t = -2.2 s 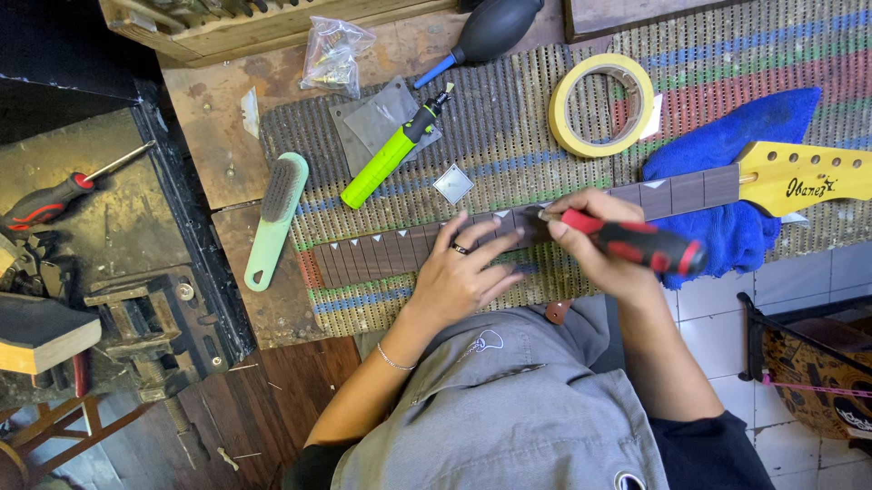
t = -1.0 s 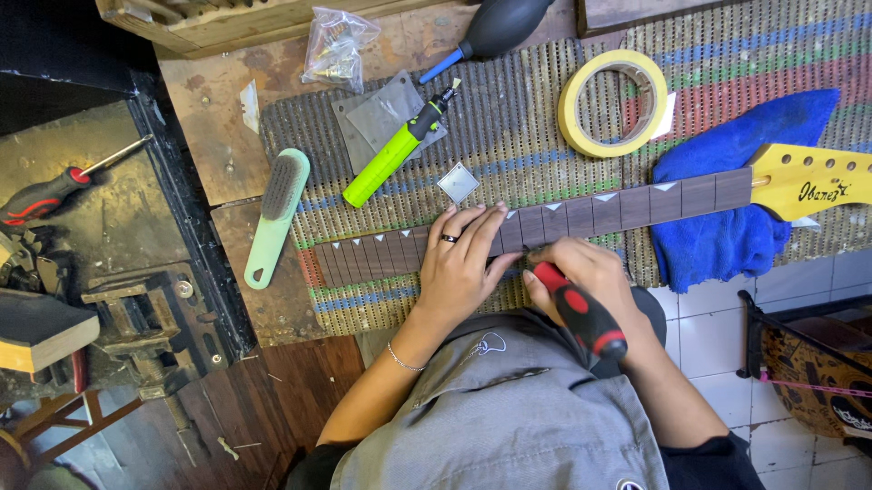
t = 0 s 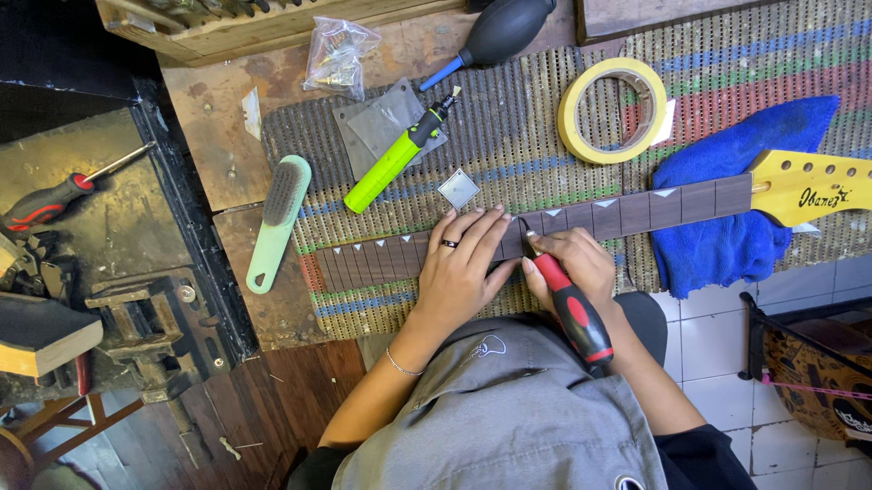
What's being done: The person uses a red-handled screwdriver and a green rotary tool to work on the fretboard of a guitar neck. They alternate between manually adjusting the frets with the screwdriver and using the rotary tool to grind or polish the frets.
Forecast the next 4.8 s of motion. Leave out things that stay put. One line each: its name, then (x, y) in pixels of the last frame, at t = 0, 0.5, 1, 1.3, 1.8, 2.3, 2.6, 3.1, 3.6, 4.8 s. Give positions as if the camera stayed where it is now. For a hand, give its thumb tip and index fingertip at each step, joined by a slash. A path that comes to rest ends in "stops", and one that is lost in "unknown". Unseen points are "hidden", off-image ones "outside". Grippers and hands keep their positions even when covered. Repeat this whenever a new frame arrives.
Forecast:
red and black handled screwdriver tool: (565, 302) (542, 307) (548, 339) (554, 341) (608, 214) (637, 312) (626, 314) (568, 310) (609, 345) (574, 331)
left hand: (520, 260)/(508, 216) (513, 255)/(505, 212) (518, 257)/(500, 212) (519, 257)/(501, 212) (518, 261)/(514, 224) (535, 301)/(527, 284) (529, 291)/(535, 269) (505, 268)/(488, 220) (504, 266)/(505, 283) (498, 264)/(497, 216)
right hand: (524, 260)/(530, 243) (517, 259)/(517, 246) (520, 294)/(520, 279) (524, 292)/(524, 280) (540, 237)/(539, 237) (575, 273)/(577, 258) (567, 278)/(574, 260) (527, 268)/(530, 249) (547, 316)/(542, 292) (527, 286)/(534, 275)

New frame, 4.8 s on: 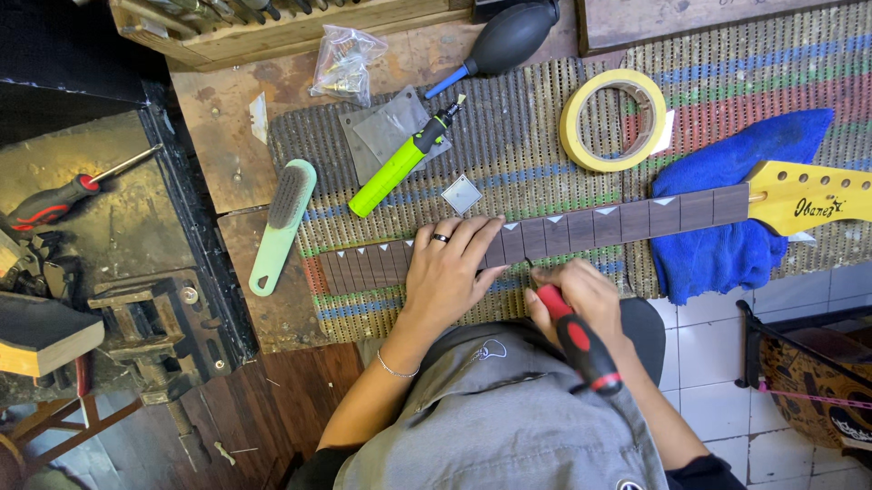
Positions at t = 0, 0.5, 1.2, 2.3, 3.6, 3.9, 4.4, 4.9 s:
red and black handled screwdriver tool: (575, 335) (639, 209) (519, 156) stops
green rotary tool: (402, 161) (402, 161) (409, 154) (535, 267) (556, 280) (643, 317) (595, 312) (592, 301)
left hand: (500, 268)/(500, 221) (503, 267)/(517, 232) (410, 182)/(390, 155) (537, 319)/(542, 250) (565, 353)/(561, 262) (571, 315)/(578, 278) (563, 274)/(545, 230) (571, 272)/(549, 223)
right hand: (529, 291)/(536, 279) (571, 243)/(572, 256) (535, 187)/(542, 157) (553, 224)/(545, 204) (542, 219)/(552, 200) (592, 247)/(617, 234) (550, 244)/(563, 232) (547, 228)/(553, 221)

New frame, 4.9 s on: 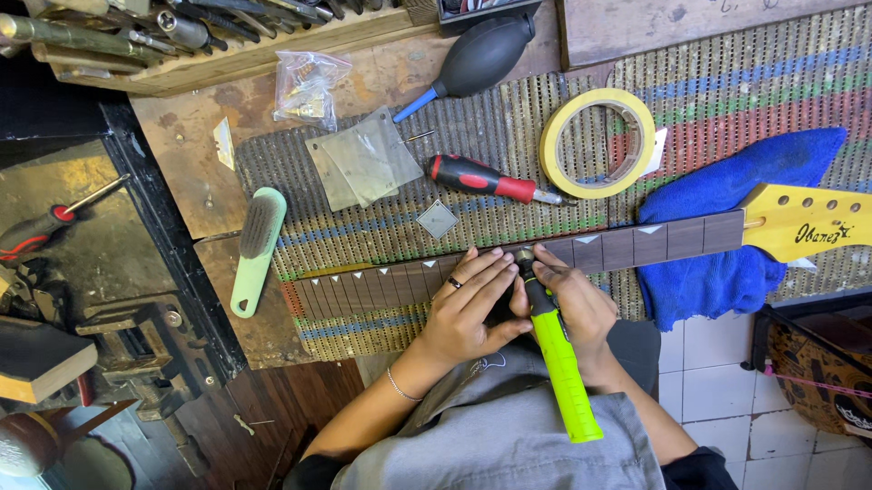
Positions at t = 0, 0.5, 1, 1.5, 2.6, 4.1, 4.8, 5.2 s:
right hand: (516, 273)/(521, 267) (512, 271)/(518, 260) (505, 280)/(515, 262) (509, 261)/(528, 251) (516, 285)/(522, 274) (516, 285)/(527, 268) (518, 283)/(527, 266) (514, 288)/(521, 275)

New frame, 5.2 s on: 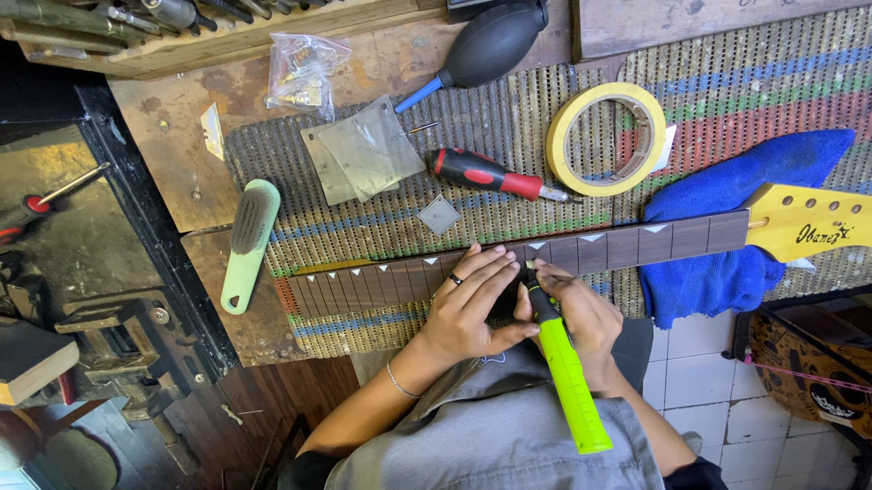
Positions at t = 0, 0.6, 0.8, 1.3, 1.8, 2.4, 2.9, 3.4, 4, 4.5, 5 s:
green rotary tool: (564, 362) (568, 374) (567, 376) (566, 384) (591, 390) (562, 349) (562, 348) (557, 363) (561, 379) (559, 384) (563, 356)
right hand: (521, 290)/(527, 276) (523, 313)/(532, 294) (520, 309)/(530, 293) (521, 315)/(530, 301) (537, 312)/(550, 299) (524, 280)/(529, 270) (522, 279)/(527, 266) (519, 293)/(528, 281) (520, 306)/(530, 293) (522, 312)/(533, 302) (527, 270)/(536, 262)

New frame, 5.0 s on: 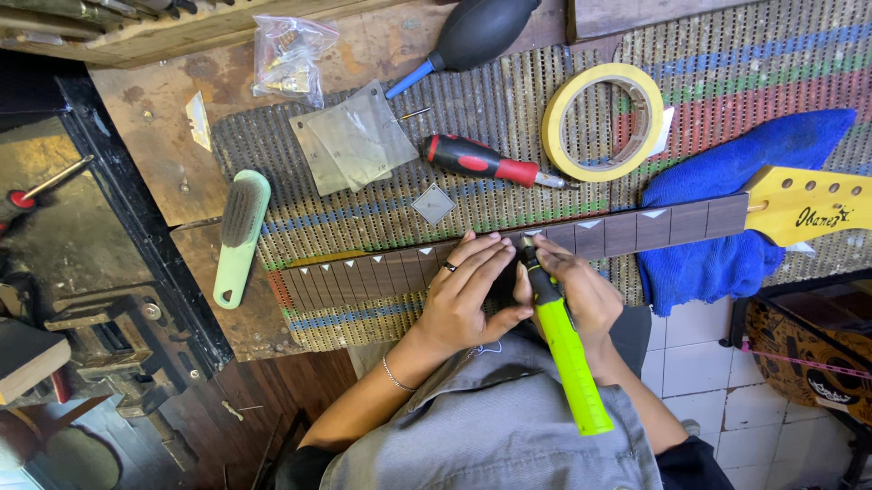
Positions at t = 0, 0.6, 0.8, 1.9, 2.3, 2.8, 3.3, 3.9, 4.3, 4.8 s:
green rotary tool: (563, 342) (561, 338) (560, 337) (561, 369) (569, 384) (567, 365) (565, 364) (568, 372) (575, 344) (499, 289)
left hand: (535, 313)/(517, 249) (536, 306)/(515, 246) (536, 307)/(515, 246) (525, 301)/(517, 246) (525, 301)/(517, 246) (525, 299)/(517, 244) (526, 299)/(517, 243) (524, 300)/(516, 245) (527, 350)/(527, 307) (495, 367)/(503, 298)
right hand: (525, 256)/(534, 247) (512, 270)/(520, 253) (513, 270)/(521, 252) (522, 295)/(531, 286) (525, 303)/(536, 295) (520, 291)/(532, 280) (523, 291)/(533, 278) (524, 295)/(534, 289) (551, 262)/(572, 257) (503, 228)/(495, 221)

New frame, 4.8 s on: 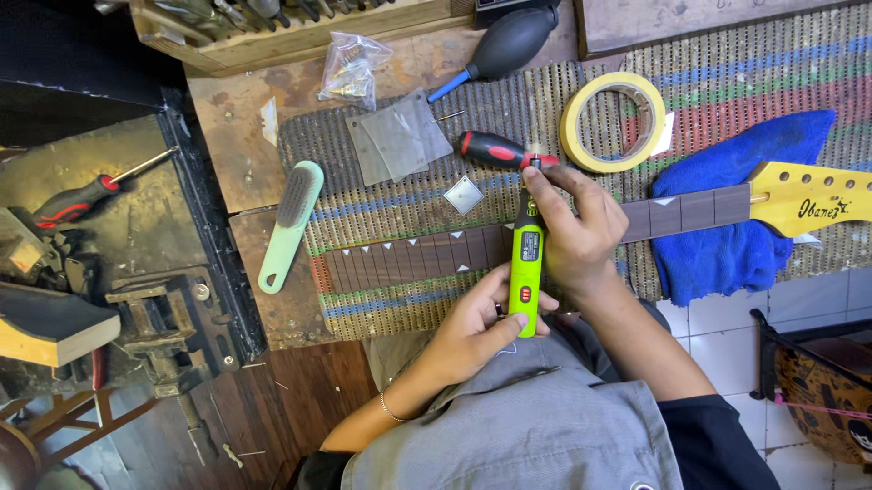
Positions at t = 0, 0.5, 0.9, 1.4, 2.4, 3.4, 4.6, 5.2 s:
red and black handled screwdriver tool: (512, 157) (514, 154) (665, 185) (665, 309) (589, 308) (573, 310) (600, 246) (576, 216)
green rotary tool: (527, 259) (440, 201) (409, 137) (433, 157) (455, 188) stops
left hand: (525, 323)/(531, 264) (433, 268)/(431, 211) (396, 211)/(378, 158) (415, 203)/(402, 169) (533, 261)/(534, 205) (532, 257)/(533, 202) (533, 262)/(529, 206) (533, 263)/(530, 209)
right hand: (534, 179)/(527, 174) (530, 180)/(537, 136) (614, 210)/(631, 183) (591, 281)/(607, 265) (553, 256)/(561, 244) (548, 253)/(551, 241) (559, 245)/(556, 244) (544, 236)/(547, 241)

